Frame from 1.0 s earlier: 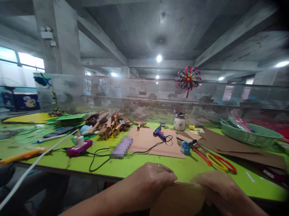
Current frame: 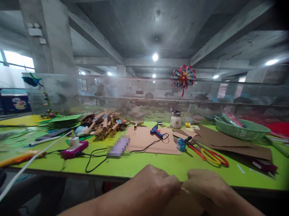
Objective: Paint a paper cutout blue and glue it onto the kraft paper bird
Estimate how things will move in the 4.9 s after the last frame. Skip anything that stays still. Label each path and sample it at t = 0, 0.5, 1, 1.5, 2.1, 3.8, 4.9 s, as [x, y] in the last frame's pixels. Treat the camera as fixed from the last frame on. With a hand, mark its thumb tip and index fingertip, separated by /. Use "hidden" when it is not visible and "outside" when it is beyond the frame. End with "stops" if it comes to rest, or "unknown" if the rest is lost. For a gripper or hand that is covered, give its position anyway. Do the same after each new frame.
brown kraft paper strip: [182, 205] [179, 207] [171, 211] [167, 206] [168, 211] [180, 194] [163, 202]
left hand: [174, 198]/[172, 201] [166, 197]/[164, 202] [163, 182]/[161, 190] [163, 169]/[162, 175] [161, 169]/[156, 179] unknown
right hand: [189, 188]/[192, 200] [183, 188]/[188, 202] [181, 180]/[184, 191] [175, 169]/[175, 173] [173, 170]/[175, 177] [174, 155]/[175, 160] [170, 190]/[171, 195]

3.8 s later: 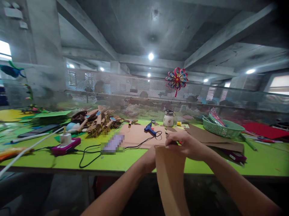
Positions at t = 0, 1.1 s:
brown kraft paper strip: [171, 179] [155, 188]
right hand: [166, 148]/[167, 151] [162, 178]/[163, 183]

